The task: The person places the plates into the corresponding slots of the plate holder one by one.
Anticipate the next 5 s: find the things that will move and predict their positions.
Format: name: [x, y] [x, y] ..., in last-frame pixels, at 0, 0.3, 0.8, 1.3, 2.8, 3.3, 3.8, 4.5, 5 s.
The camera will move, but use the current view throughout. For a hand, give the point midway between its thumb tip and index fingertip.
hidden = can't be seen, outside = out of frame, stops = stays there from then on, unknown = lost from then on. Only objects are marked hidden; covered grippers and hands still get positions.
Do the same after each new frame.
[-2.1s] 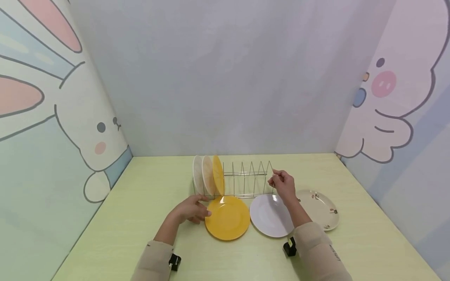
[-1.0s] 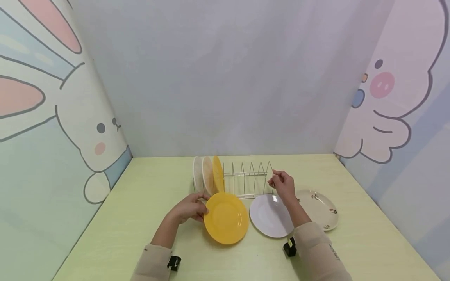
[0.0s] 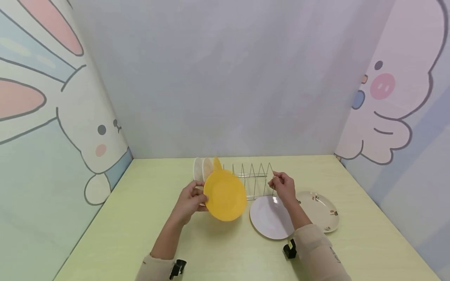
yellow plate: [225, 195] [224, 179] [217, 161] [222, 165] [230, 175] stops
white plate: [271, 217] [271, 217] [271, 217] [271, 217] [271, 217] [271, 217] [271, 217] [265, 217] [255, 216]
left hand: [207, 194] [208, 183] [207, 170] [216, 172] [229, 185] [248, 208] [254, 218] [248, 212] [238, 211]

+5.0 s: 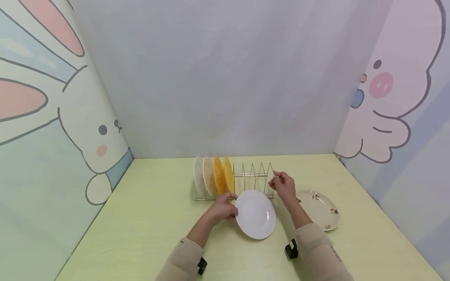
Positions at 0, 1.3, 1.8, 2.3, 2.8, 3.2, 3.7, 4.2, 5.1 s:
white plate: [255, 215] [238, 194] [234, 182] [231, 172] [227, 166] [228, 165] [230, 165] [235, 171] [239, 175]
left hand: [239, 210] [220, 194] [216, 186] [217, 181] [217, 176] [221, 175] [225, 177] [231, 181] [236, 186]

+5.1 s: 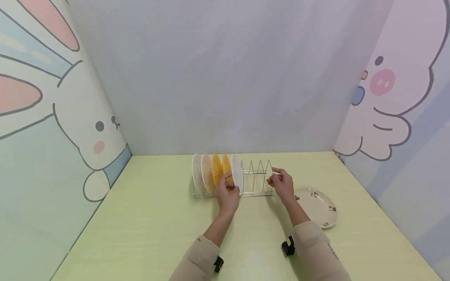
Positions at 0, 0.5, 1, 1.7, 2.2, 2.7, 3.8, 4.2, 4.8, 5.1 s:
cream floral plate: [315, 208] [315, 208] [315, 208] [315, 208] [315, 208] [315, 208] [315, 208] [317, 202] [305, 202] [291, 199]
left hand: [235, 183] [235, 182] [252, 195] [275, 206] [284, 211] [295, 212] [299, 212] [299, 205] [287, 201] [274, 199]
right hand: [274, 173] [274, 173] [278, 179] [298, 189] [321, 192] [339, 192] [348, 197] [346, 192] [342, 192] [334, 199]

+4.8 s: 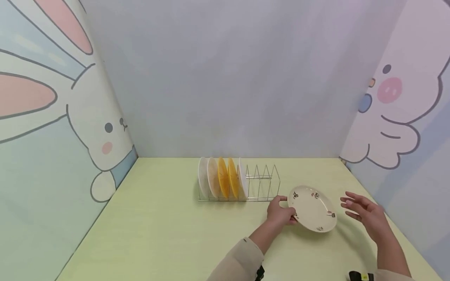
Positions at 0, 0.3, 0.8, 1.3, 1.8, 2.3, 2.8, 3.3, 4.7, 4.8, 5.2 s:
cream floral plate: [312, 208] [297, 205] [287, 203] [274, 196] [262, 184] [252, 175] [245, 165] [244, 164] [249, 165] [250, 166] [252, 172]
left hand: [294, 208] [280, 205] [268, 201] [256, 194] [243, 182] [235, 174] [230, 163] [233, 162] [243, 161] [246, 162] [254, 168]
right hand: [349, 200] [341, 206] [320, 198] [304, 189] [289, 180] [281, 178] stops

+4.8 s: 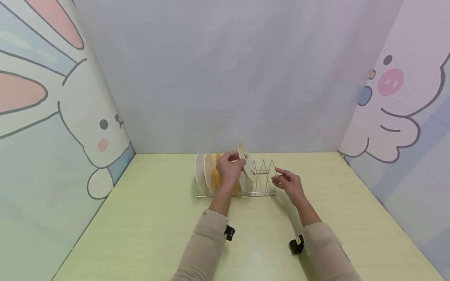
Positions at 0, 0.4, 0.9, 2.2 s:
cream floral plate: [247, 162] [249, 167] [250, 174] [249, 173]
left hand: [242, 157] [250, 164] [252, 169] [183, 174]

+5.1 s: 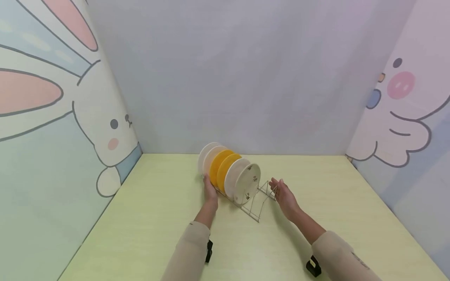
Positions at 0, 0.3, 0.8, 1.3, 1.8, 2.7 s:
yellow plate: [228, 172] [228, 168] [227, 169] [226, 167] [240, 159] [246, 158]
white plate: [234, 176] [233, 173] [233, 172] [232, 171] [244, 166] [247, 166]
left hand: [206, 173] [208, 169] [209, 184] [220, 183] [227, 175] [229, 176]
right hand: [279, 181] [276, 188] [272, 176] [265, 178] [270, 184] [269, 184]

